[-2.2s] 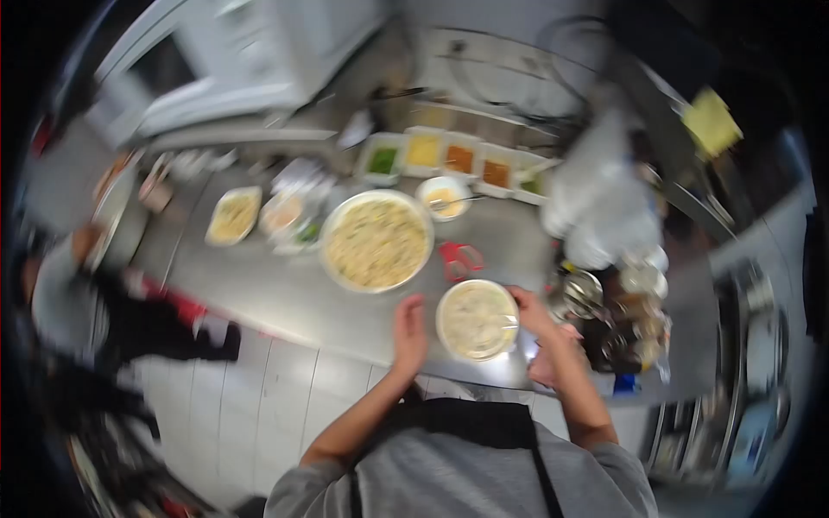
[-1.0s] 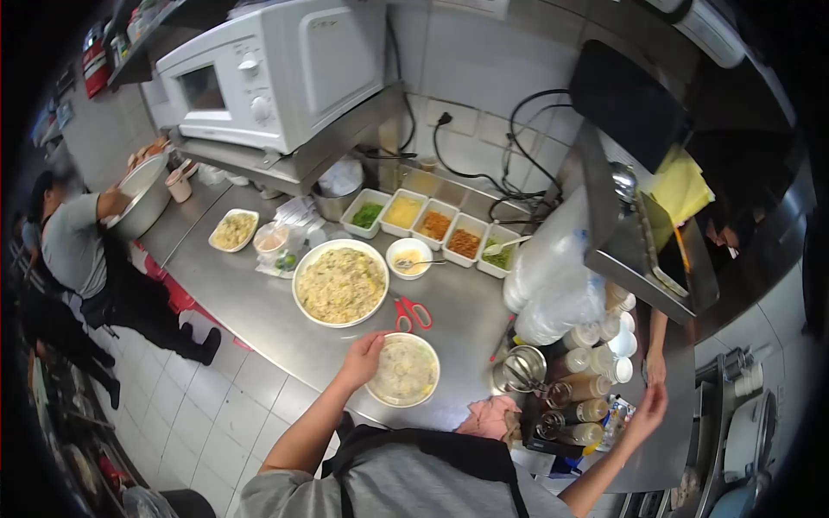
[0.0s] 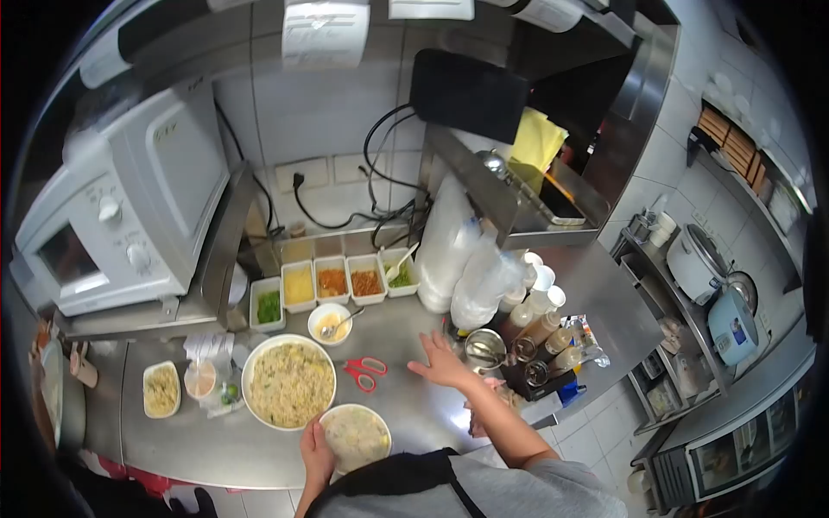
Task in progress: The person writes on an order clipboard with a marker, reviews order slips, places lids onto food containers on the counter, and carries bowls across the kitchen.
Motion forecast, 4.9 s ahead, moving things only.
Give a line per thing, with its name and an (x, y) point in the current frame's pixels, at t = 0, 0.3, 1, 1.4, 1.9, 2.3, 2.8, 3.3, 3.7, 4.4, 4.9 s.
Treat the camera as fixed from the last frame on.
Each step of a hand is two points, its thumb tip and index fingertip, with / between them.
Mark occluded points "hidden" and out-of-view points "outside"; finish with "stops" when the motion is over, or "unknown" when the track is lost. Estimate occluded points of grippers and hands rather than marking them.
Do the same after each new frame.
printed white order slip: hidden hidden hidden hidden (520, 90) (360, 238) (186, 172) (157, 35) (153, 18) hidden hidden
printed white order slip: hidden hidden hidden hidden hidden (292, 152) (50, 292) (68, 405) (91, 455) outside hidden
left hand: (316, 424)/(325, 416) (331, 416)/(339, 409) (343, 413)/(350, 406) (351, 408)/(330, 397) (353, 351)/(363, 332) (186, 199)/(339, 133) (30, 304)/(36, 232) (59, 416)/(50, 360) (91, 468)/(80, 425) outside unknown
right hand: (413, 367)/(423, 337) (552, 278)/(527, 254) (501, 50)/(499, 40) (505, 56)/(506, 41) (545, 98)/(526, 68) (432, 245)/(378, 195) (247, 164)/(208, 154) (175, 40)/(170, 15) (169, 39)/outside outside unknown

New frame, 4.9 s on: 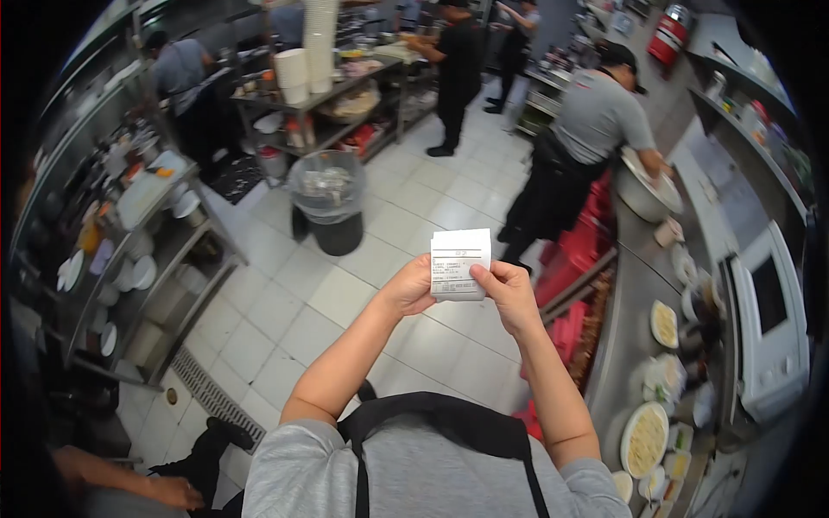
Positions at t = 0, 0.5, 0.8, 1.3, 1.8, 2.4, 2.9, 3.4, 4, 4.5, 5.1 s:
printed white order slip: (460, 264) (305, 194) (252, 179) (137, 122) (110, 105) hidden hidden hidden hidden hidden hidden
printed white order slip: hidden (349, 175) (409, 181) (351, 142) (338, 136) (324, 129) (374, 114) (370, 99) (434, 69) (411, 32) outside
printed white order slip: hidden hidden hidden hidden hidden hidden hidden hidden (433, 74) (386, 66) (363, 56)
left hand: (451, 256)/(470, 253) (299, 201)/(311, 182) (253, 190)/(246, 181) (138, 133)/(133, 125) (110, 115)/(105, 108) (175, 113)/(174, 113) (373, 110)/(381, 112) (371, 102)/(368, 100) (426, 72)/(434, 65) (386, 72)/(384, 65) (367, 61)/(362, 55)
right hand: (475, 268)/(467, 270) (350, 175)/(356, 173) (412, 174)/(413, 172) (353, 138)/(353, 138) (338, 137)/(339, 139) (330, 127)/(329, 125) (380, 127)/(377, 124) (423, 121)/(421, 121) (436, 79)/(434, 77) (410, 30)/(407, 30) outside/(410, 3)

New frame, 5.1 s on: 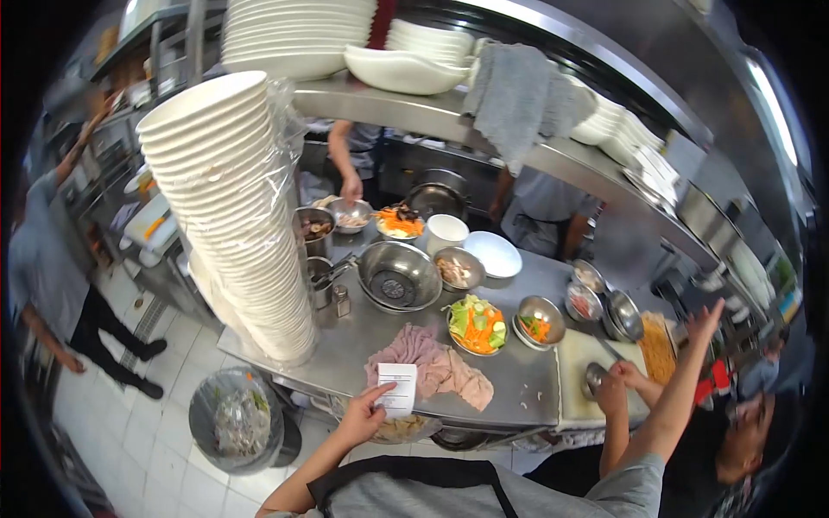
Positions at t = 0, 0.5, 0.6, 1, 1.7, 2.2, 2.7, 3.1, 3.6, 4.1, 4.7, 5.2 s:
printed white order slip: (396, 390) (427, 385) (428, 382) (419, 363) (394, 369) (358, 353) (355, 359) (355, 353) (349, 356) (402, 318) (450, 345) (560, 342)
left hand: (381, 410)/(394, 386) (417, 409)/(425, 382) (418, 405)/(424, 377) (414, 379)/(415, 358) (378, 378)/(371, 337) (354, 361)/(343, 343) (353, 365)/(342, 341) (349, 363)/(340, 347) (346, 363)/(338, 357) (385, 331)/(382, 332) (449, 311)/(456, 308) (561, 313)/(562, 301)
right hand: (721, 301)/(704, 301) (717, 286)/(708, 284) (719, 289)/(711, 287) (578, 326)/(571, 309) (397, 355)/(390, 313) (368, 355)/(369, 338) (371, 359)/(359, 341) (361, 353)/(364, 330) (360, 354)/(358, 341) (406, 323)/(394, 311) (453, 342)/(449, 335) (562, 357)/(563, 341)

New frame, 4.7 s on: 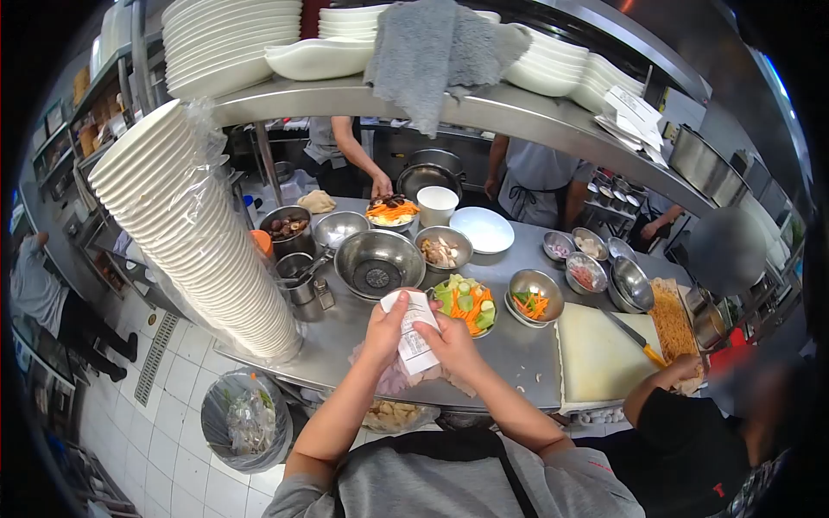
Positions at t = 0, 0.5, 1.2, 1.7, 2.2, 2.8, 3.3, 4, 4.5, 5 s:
printed white order slip: (413, 332) (538, 322) (721, 258) (718, 252) hidden hidden hidden hidden hidden hidden
white shallow ceramic bowl: hidden hidden hidden hidden hidden outside outside hidden (82, 400) (118, 476)
left hand: (406, 296)/(418, 292) (534, 289)/(539, 275) (511, 305)/(514, 296) (493, 321)/(491, 306) (224, 305)/(244, 279) (75, 229)/(82, 226) unknown
right hand: (418, 328)/(414, 321) (544, 339)/(542, 321) (714, 267)/(717, 257) (726, 254)/(730, 240) outside outside unknown

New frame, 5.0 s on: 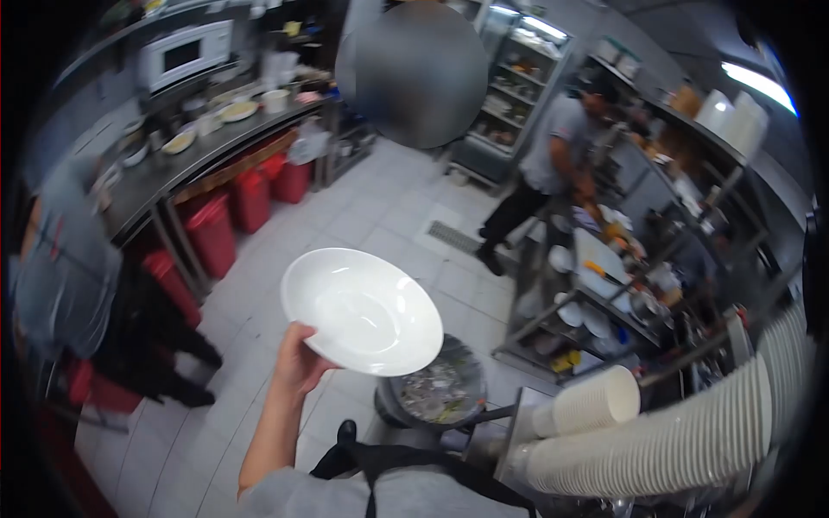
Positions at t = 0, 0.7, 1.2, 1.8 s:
white shallow ceramic bowl: (403, 280) (311, 282) (289, 235) (270, 176)
white shallow ceramic bowl: hidden hidden (610, 220) (433, 109)

